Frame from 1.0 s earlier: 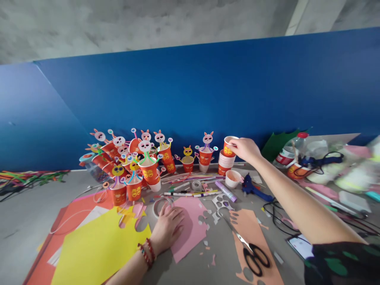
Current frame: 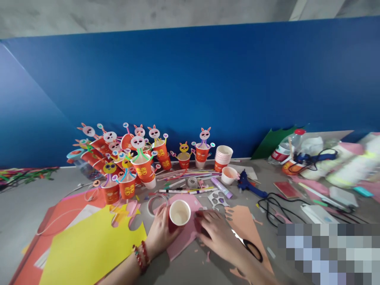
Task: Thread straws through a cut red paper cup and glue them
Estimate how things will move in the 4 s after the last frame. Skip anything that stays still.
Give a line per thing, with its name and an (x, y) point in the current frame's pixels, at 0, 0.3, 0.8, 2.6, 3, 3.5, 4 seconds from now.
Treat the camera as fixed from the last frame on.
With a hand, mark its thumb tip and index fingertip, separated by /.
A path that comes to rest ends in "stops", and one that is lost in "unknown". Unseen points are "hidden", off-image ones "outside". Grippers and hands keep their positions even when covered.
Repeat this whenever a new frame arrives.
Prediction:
red paper cup: (179, 216) (180, 216) (180, 216) (165, 200) stops
yellow straw: (199, 190) (199, 190) (204, 182) (204, 184) (202, 189) stops
left hand: (180, 223)/(173, 205) (180, 223)/(174, 205) (180, 224)/(174, 206) (196, 224)/(198, 225) (199, 233)/(200, 233) stops
right hand: (200, 230)/(195, 219) (208, 196)/(202, 193) (215, 185)/(211, 185) (216, 180)/(212, 183) (206, 175)/(204, 171) (211, 172)/(209, 174) (214, 189)/(211, 190)

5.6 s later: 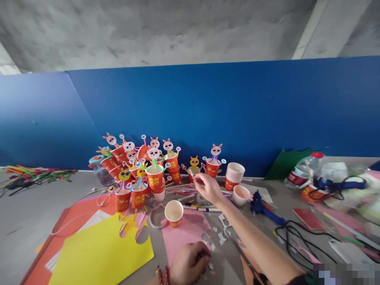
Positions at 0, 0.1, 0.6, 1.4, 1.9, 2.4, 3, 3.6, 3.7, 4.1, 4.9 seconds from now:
short white straw: (194, 178) (201, 188) hidden hidden hidden hidden hidden hidden hidden hidden hidden
long white straw: hidden hidden hidden (185, 184) (193, 244) (187, 228) (149, 208) (188, 229) (187, 229) (188, 225) (180, 223)
right hand: (195, 182)/(193, 182) (201, 182)/(197, 182) (185, 189)/(185, 184) (197, 187)/(197, 189) (211, 265)/(210, 276) (204, 251)/(208, 277) (204, 253)/(200, 279) (200, 262)/outside (199, 261)/outside (203, 258)/outside (201, 262)/outside

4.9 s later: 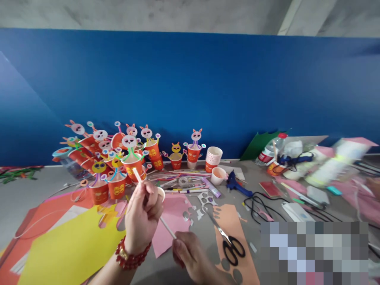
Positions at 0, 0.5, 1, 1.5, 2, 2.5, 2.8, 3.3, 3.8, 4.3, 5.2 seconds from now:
long white straw: (156, 207) (160, 204) (161, 211) (169, 245) (176, 245) (172, 247) (171, 248) (168, 245) (169, 245) (170, 242) (172, 238)
left hand: (144, 182)/(151, 192) (152, 181)/(158, 192) (160, 185)/(165, 194) (179, 208)/(182, 215) (178, 209)/(181, 211) (180, 215)/(183, 219) (181, 214)/(185, 223) (179, 212)/(182, 218) (177, 208)/(177, 215) (175, 207)/(179, 214) (177, 209)/(179, 218)
right hand: (176, 238)/(179, 261) (167, 242)/(168, 251) (174, 251)/(184, 266) (195, 227)/(202, 238) (191, 216)/(188, 216) (180, 207)/(183, 211) (180, 209)/(184, 213) (181, 207)/(183, 213) (197, 204)/(197, 207) (198, 200)/(194, 197) (195, 199)/(193, 199)

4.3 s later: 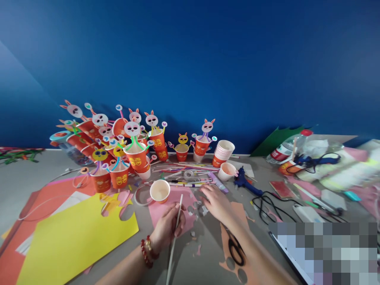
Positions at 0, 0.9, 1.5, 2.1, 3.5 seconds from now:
long white straw: (175, 239) (176, 235) (177, 233) (179, 226) (179, 226)
right hand: (204, 196)/(199, 193) (200, 194)/(198, 194) (195, 173)/(192, 172) (183, 167)/(183, 164) (199, 183)/(198, 184)

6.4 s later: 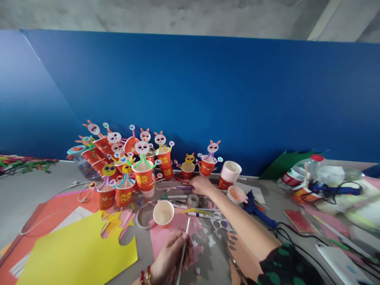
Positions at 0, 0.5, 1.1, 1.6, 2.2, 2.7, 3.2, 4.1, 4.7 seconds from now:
long white straw: (183, 253) (183, 257) (173, 252) (177, 256) (186, 278) stops
purple straw: (185, 188) (202, 185) (205, 254) (218, 264) (205, 259) (202, 255) (200, 257) (201, 256) (210, 244)
left hand: (187, 232)/(190, 244) (187, 233)/(190, 244) (187, 236)/(189, 227) (195, 254)/(201, 255) (206, 255)/(207, 255) (205, 254)/(207, 261) (203, 251)/(204, 260) (205, 252)/(207, 260) (202, 252)/(199, 261)
right hand: (190, 189)/(189, 183) (201, 184)/(201, 184) (201, 248)/(203, 246) (213, 247)/(215, 250) (210, 234)/(211, 239) (205, 241)/(203, 244) (202, 243)/(205, 249) (203, 237)/(202, 243) (216, 225)/(216, 230)

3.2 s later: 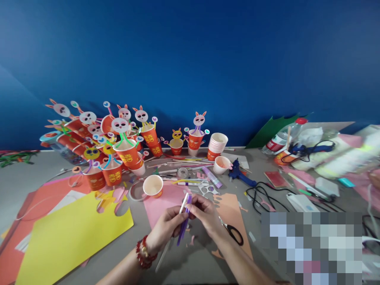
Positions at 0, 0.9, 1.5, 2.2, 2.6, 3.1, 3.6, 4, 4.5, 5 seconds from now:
long white straw: (172, 230) (173, 232) (172, 231) (172, 233) (173, 234) (174, 234) (174, 236) (175, 238) (174, 235) (176, 237)
purple straw: (186, 215) (187, 214) (196, 205) (197, 204) (197, 204) (203, 202) (209, 199) (208, 200) (196, 210) (195, 219)
left hand: (188, 211)/(191, 217) (190, 211)/(193, 217) (188, 212)/(186, 218) (189, 212)/(188, 220) (190, 212)/(187, 220) (191, 214)/(188, 223) (192, 216)/(189, 227) (193, 217)/(190, 228) (186, 209)/(188, 220) (193, 217)/(189, 225)
right hand: (187, 205)/(190, 209) (188, 201)/(189, 205) (201, 189)/(201, 194) (201, 189)/(201, 194) (202, 188)/(203, 194) (209, 186)/(211, 188) (220, 181)/(222, 185) (217, 182)/(219, 185) (203, 188)/(205, 193) (198, 192)/(202, 198)

